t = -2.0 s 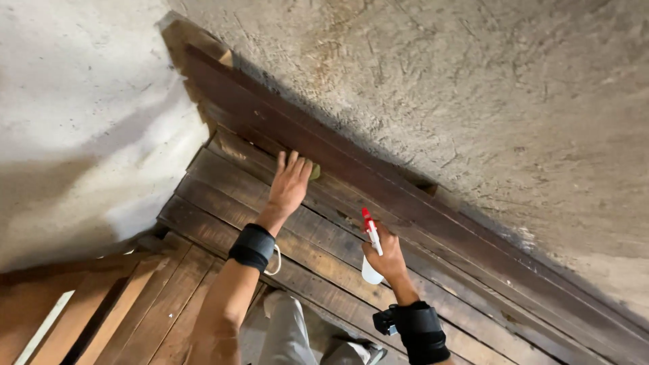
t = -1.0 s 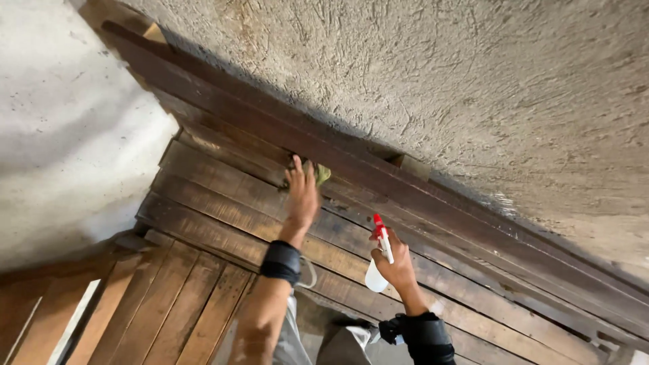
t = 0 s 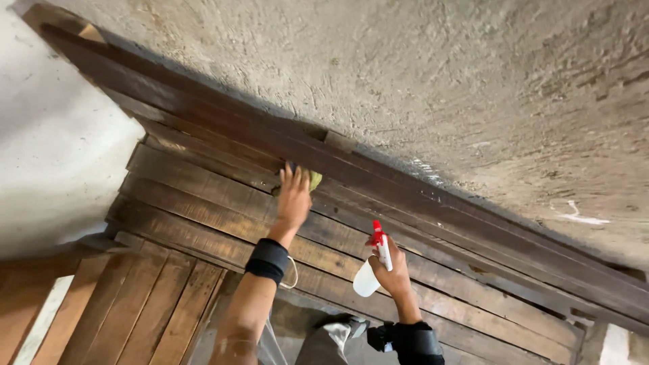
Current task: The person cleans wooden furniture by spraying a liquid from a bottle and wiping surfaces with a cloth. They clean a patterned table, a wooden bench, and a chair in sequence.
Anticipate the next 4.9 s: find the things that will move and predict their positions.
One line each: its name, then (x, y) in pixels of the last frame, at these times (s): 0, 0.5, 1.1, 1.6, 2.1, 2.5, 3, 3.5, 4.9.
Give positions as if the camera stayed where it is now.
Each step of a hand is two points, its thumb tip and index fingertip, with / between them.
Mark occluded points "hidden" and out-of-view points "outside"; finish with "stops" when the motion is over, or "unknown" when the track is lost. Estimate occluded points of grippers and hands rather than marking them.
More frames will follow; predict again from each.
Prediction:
white spray bottle with red nozzle: (375, 261) (393, 274) (380, 267) (401, 284) (403, 282) (395, 277) (424, 294) (404, 280) (492, 319)
olive green cloth: (306, 179) (360, 202) (306, 191) (356, 203) (332, 193) (348, 200) (419, 222) (362, 205) (411, 230)
left hand: (307, 192)/(308, 172) (365, 219)/(380, 200) (309, 186)/(283, 180) (352, 197)/(352, 197) (330, 200)/(330, 179) (360, 210)/(369, 195) (428, 232)/(444, 222) (332, 202)/(346, 189) (416, 219)/(405, 219)
right hand: (374, 256)/(371, 242) (392, 270)/(388, 255) (380, 264)/(377, 250) (399, 277)/(397, 262) (399, 276)/(398, 260) (392, 269)/(397, 255) (420, 290)/(426, 273) (401, 276)/(404, 261) (489, 311)/(489, 298)

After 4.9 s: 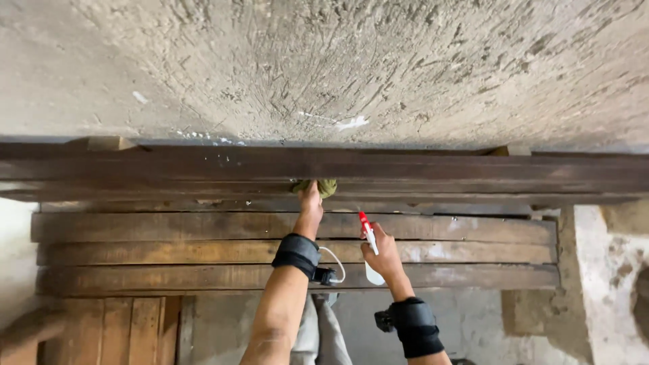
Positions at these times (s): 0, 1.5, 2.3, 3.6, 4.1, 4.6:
white spray bottle with red nozzle: (372, 248) (495, 243) (543, 229) outside outside outside
olive green cloth: (315, 188) (432, 188) (470, 175) (602, 179) outside (626, 183)
left hand: (313, 176)/(308, 179) (437, 178)/(432, 177) (477, 169)/(474, 169) (605, 171)/(587, 168) outside/(645, 175) (627, 172)/(614, 171)
right hand: (367, 241)/(365, 229) (488, 236)/(486, 223) (540, 226)/(540, 214) outside outside outside

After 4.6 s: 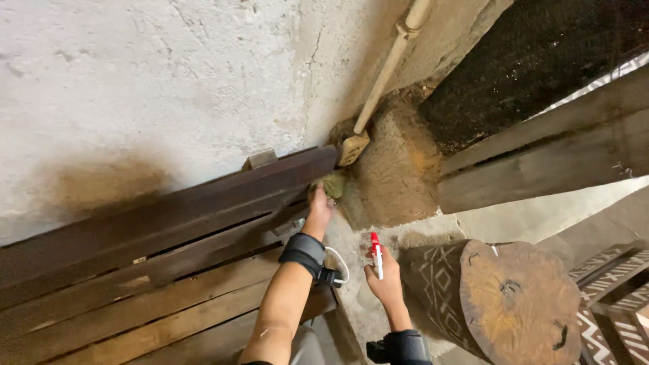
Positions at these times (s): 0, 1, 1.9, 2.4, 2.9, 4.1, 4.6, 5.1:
white spray bottle with red nozzle: (377, 261) (206, 330) outside outside outside outside outside outside
olive green cloth: (331, 187) (93, 297) outside outside outside outside hidden outside
left hand: (320, 178)/(319, 177) (63, 303)/(78, 287) outside outside outside unknown
right hand: (368, 263)/(371, 250) (202, 326)/(193, 303) outside outside outside unknown

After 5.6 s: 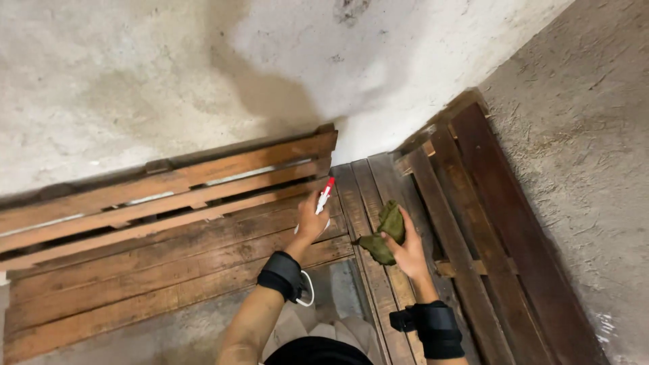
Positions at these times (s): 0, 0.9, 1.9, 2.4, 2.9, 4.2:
white spray bottle with red nozzle: (322, 205) (310, 217) (335, 218) (302, 217) (298, 206) (259, 222)
olive green cloth: (385, 234) (358, 219) (382, 206) (355, 205) (337, 186) (329, 165)
left hand: (325, 205)/(325, 194) (300, 214)/(311, 188) (332, 219)/(337, 190) (303, 212)/(304, 198) (300, 203)/(299, 191) (260, 220)/(251, 209)
right hand: (384, 234)/(400, 206) (354, 221)/(363, 189) (379, 206)/(380, 178) (352, 200)/(358, 183) (340, 178)/(348, 167) (333, 160)/(345, 149)

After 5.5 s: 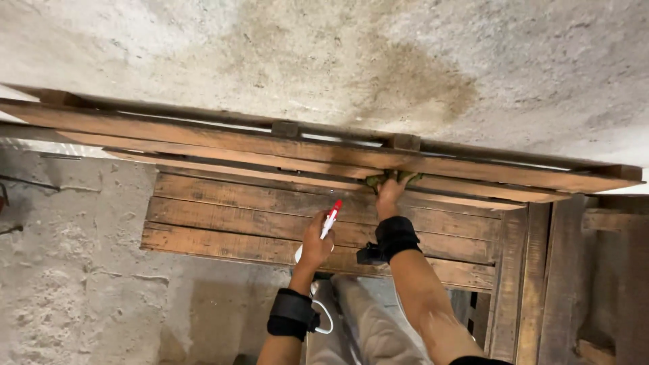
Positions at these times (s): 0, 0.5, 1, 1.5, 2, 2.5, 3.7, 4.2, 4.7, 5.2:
white spray bottle with red nozzle: (321, 232) (305, 223) (234, 221) (60, 225) outside (28, 241) (35, 260) outside outside outside
olive green cloth: (391, 180) (394, 176) (344, 173) (185, 153) (68, 140) (160, 194) (141, 236) (92, 243) (23, 289) outside
left hand: (330, 230)/(329, 211) (311, 221)/(309, 204) (240, 216)/(239, 203) (67, 224)/(61, 206) outside (35, 228)/(28, 211) (50, 251)/(48, 229) outside outside outside
right hand: (396, 175)/(404, 168) (394, 169)/(417, 167) (342, 168)/(345, 165) (185, 141)/(181, 139) (80, 133)/(70, 130) (152, 185)/(167, 185) (133, 238)/(148, 215) (80, 245)/(98, 222) (5, 291)/(25, 272) outside

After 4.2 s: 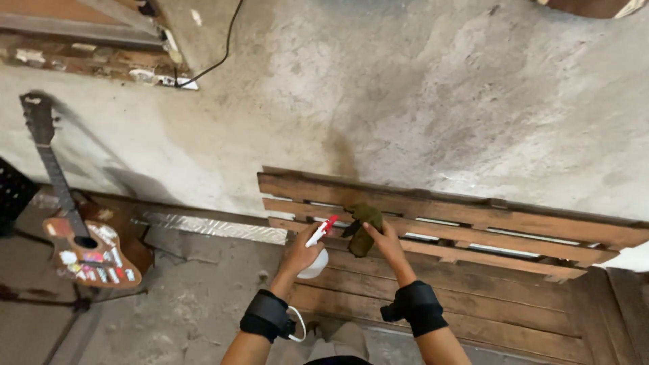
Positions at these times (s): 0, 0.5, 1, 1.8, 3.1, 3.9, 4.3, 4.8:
white spray bottle with red nozzle: (315, 247) (280, 308) outside outside outside outside outside outside
olive green cloth: (364, 229) (313, 261) (214, 313) outside outside outside outside outside
left hand: (321, 247)/(327, 228) (283, 293)/(274, 277) outside/(169, 357) outside outside outside outside outside
right hand: (365, 226)/(363, 220) (313, 256)/(310, 253) (213, 311)/(211, 302) outside outside outside outside outside

